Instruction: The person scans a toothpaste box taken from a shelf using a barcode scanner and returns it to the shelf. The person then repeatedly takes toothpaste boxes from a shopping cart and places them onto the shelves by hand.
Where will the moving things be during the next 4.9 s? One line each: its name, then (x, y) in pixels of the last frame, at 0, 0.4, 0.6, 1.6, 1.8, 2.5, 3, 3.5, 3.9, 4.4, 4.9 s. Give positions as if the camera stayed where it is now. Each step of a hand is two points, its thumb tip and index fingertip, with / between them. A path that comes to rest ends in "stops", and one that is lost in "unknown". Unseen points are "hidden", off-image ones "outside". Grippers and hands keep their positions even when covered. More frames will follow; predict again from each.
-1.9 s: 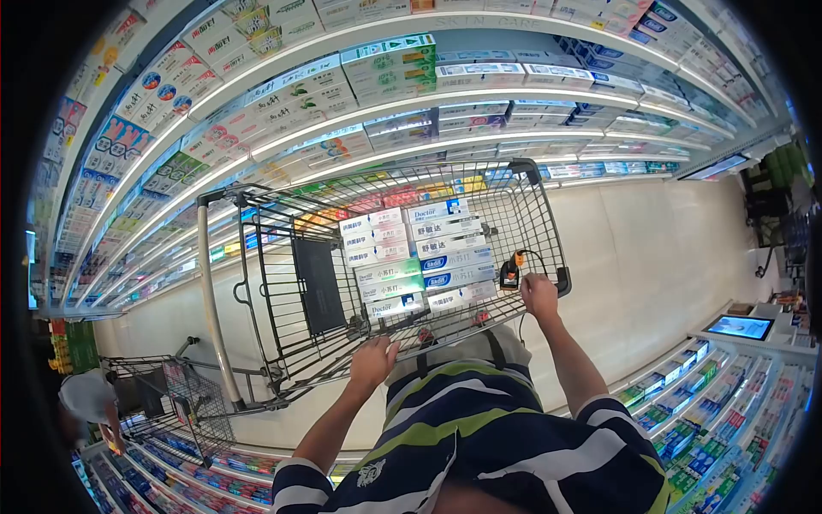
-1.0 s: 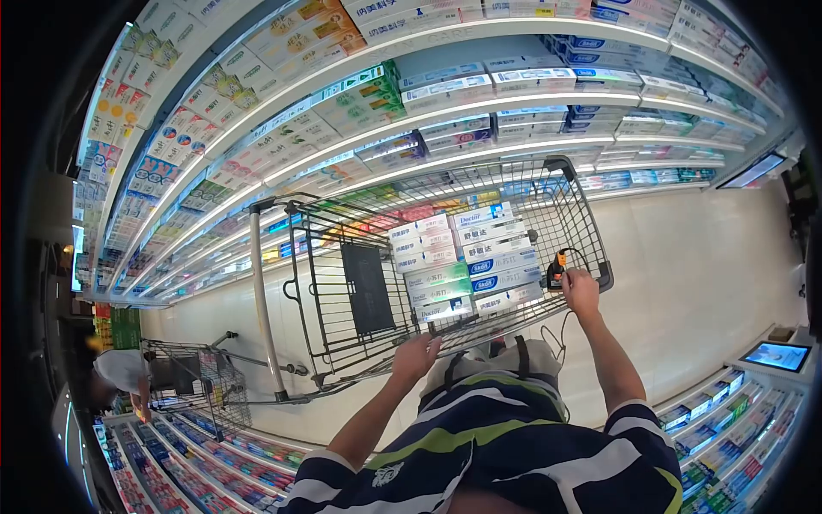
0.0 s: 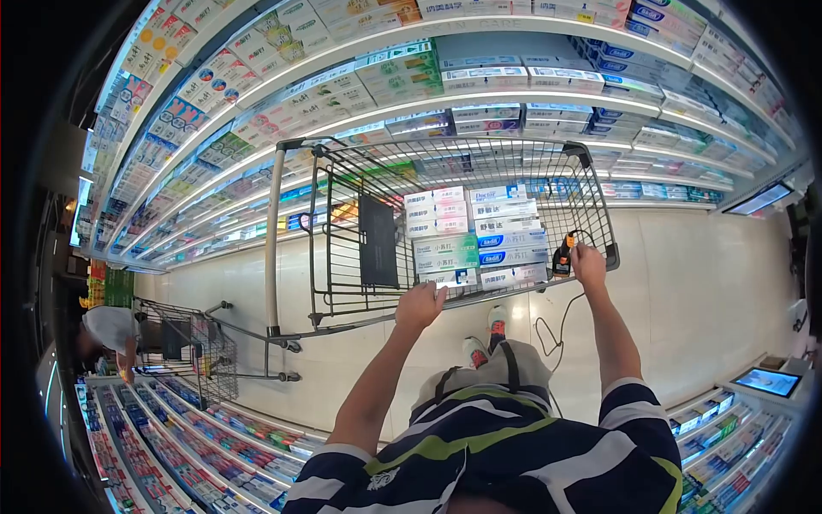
white and pink toothpaste box: (514, 276) (514, 276) (514, 276) (514, 279) (509, 270) (506, 247) (478, 203) (474, 196) (501, 193) (511, 171) (546, 170)
left hand: (445, 288)/(432, 291) (443, 287)/(431, 292) (445, 289)/(435, 291) (442, 293)/(436, 291) (444, 292)/(436, 293) (476, 242)/(466, 233) (419, 206)/(422, 188) (407, 195)/(419, 189) (442, 188)/(451, 182) (450, 165)/(464, 161) (497, 161)/(500, 156)
right hand: (574, 248)/(578, 252) (572, 250)/(577, 255) (554, 268)/(559, 260) (505, 283)/(493, 269) (502, 276)/(490, 258) (503, 263)/(485, 226) (539, 196)/(551, 175) (532, 206)/(531, 187) (546, 175)/(553, 148) (579, 128)/(562, 132) (560, 182)/(547, 157)

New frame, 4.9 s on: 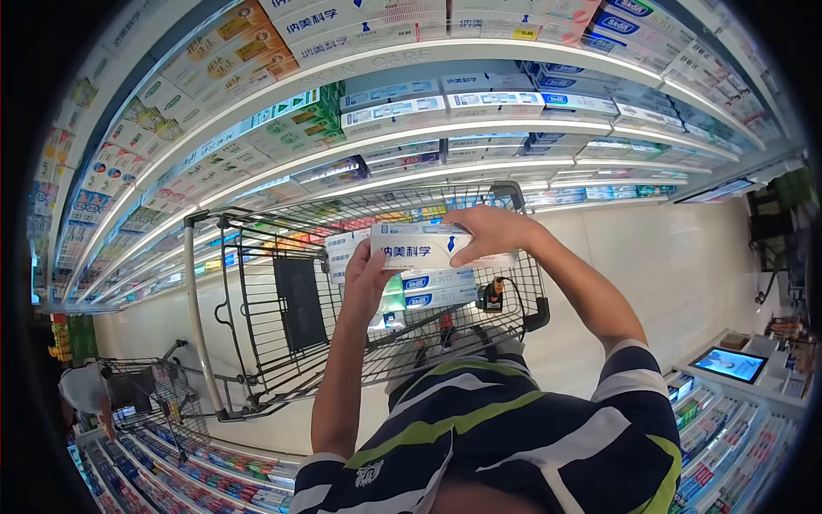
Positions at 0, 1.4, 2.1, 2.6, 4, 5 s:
white and pink toothpaste box: (443, 245) (387, 104) (385, 104) (385, 103) hidden hidden
white and pink toothpaste box: (360, 272) (360, 272) (360, 272) (360, 272) (361, 272) (372, 285)
left hand: (380, 249)/(387, 235) (418, 354)/(410, 343) (417, 352)/(410, 343) (418, 353)/(410, 342) (351, 284)/(337, 279) (352, 292)/(347, 294)
right hand: (457, 266)/(445, 228) (401, 112)/(392, 86) (402, 116)/(389, 88) (403, 114)/(388, 87) (389, 288)/(398, 280) (389, 284)/(397, 271)

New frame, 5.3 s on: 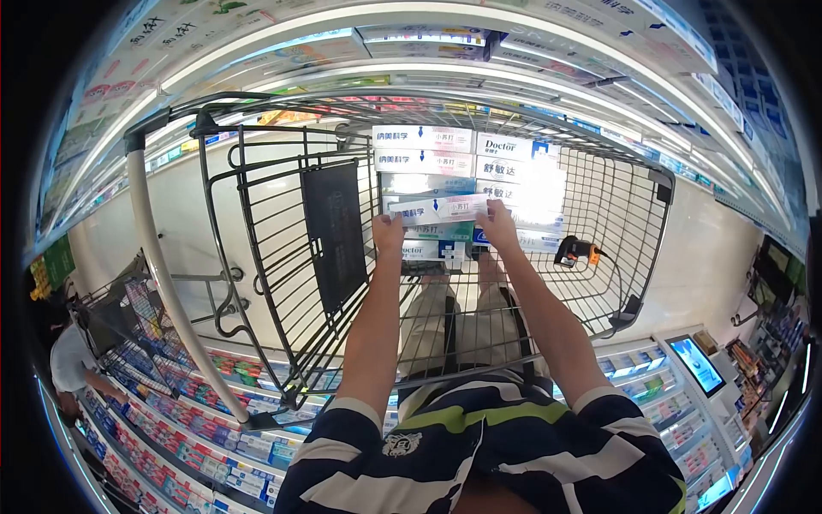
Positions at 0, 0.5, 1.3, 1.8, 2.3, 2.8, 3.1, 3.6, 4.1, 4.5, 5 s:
white and pink toothpaste box: (437, 208) (466, 225) (663, 334) (664, 360) (661, 365) (720, 238) (724, 82) (665, 11) outside outside outside
left hand: (398, 217)/(388, 216) (425, 240)/(423, 238) (598, 412)/(604, 374) (604, 444)/(617, 403) (610, 440)/(624, 397) (704, 355)/(721, 272) (555, 323)/(550, 285) (504, 342)/(498, 321) (506, 343)/(500, 322) unknown
right hand: (478, 215)/(486, 203) (505, 224)/(508, 213) (704, 378)/(711, 331) (697, 410)/(716, 362) (681, 426)/(743, 388) (733, 305)/(762, 267) (754, 140)/(777, 120) (710, 59)/(720, 36) unknown

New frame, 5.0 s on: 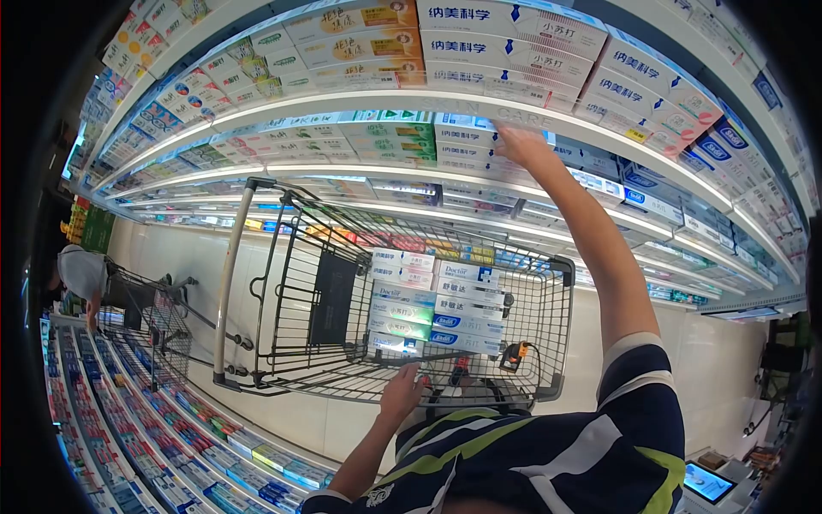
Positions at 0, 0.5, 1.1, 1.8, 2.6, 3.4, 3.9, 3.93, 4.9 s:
white and pink toothpaste box: (402, 278) (402, 278) (402, 278) (402, 278) (402, 278) (402, 277) (418, 326) (421, 328) (467, 439)
left hand: (421, 381)/(417, 365) (422, 382)/(417, 366) (425, 384)/(422, 371) (426, 391)/(427, 375) (404, 407)/(408, 389) (412, 399)/(409, 392) (411, 411)/(408, 392) (411, 411)/(409, 391) (409, 395)/(429, 383)
right hand: (497, 156)/(489, 116) (499, 160)/(494, 120) (498, 348)/(507, 326) (486, 377)/(492, 371) (438, 309)/(447, 288) (424, 290)/(423, 280) (426, 329)/(440, 332) (428, 333)/(441, 336) (490, 482)/(514, 444)

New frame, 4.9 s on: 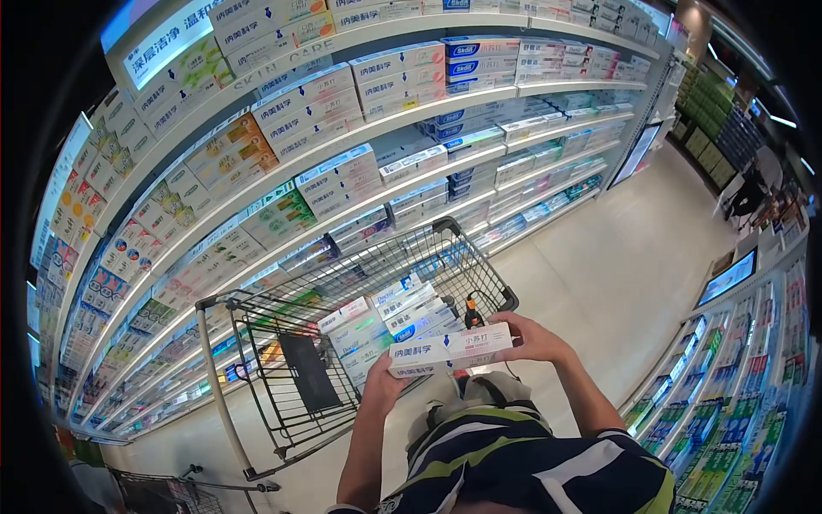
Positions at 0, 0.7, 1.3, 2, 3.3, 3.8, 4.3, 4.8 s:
white and pink toothpaste box: (451, 348) (512, 295) (530, 289) (530, 263) (500, 266) (444, 204) (413, 147) (408, 150)
left hand: (388, 356)/(399, 344) (451, 306)/(455, 302) (466, 291)/(477, 289) (466, 276)/(480, 264) (466, 283)/(457, 277) (434, 265)/(413, 249) (463, 342)/(452, 326) (462, 341)/(452, 332)
right hand: (498, 361)/(488, 324) (562, 291)/(552, 265) (563, 268)/(559, 263) (573, 242)/(558, 242) (527, 249)/(520, 222) (466, 213)/(458, 196) (421, 156)/(414, 143) (415, 161)/(405, 146)

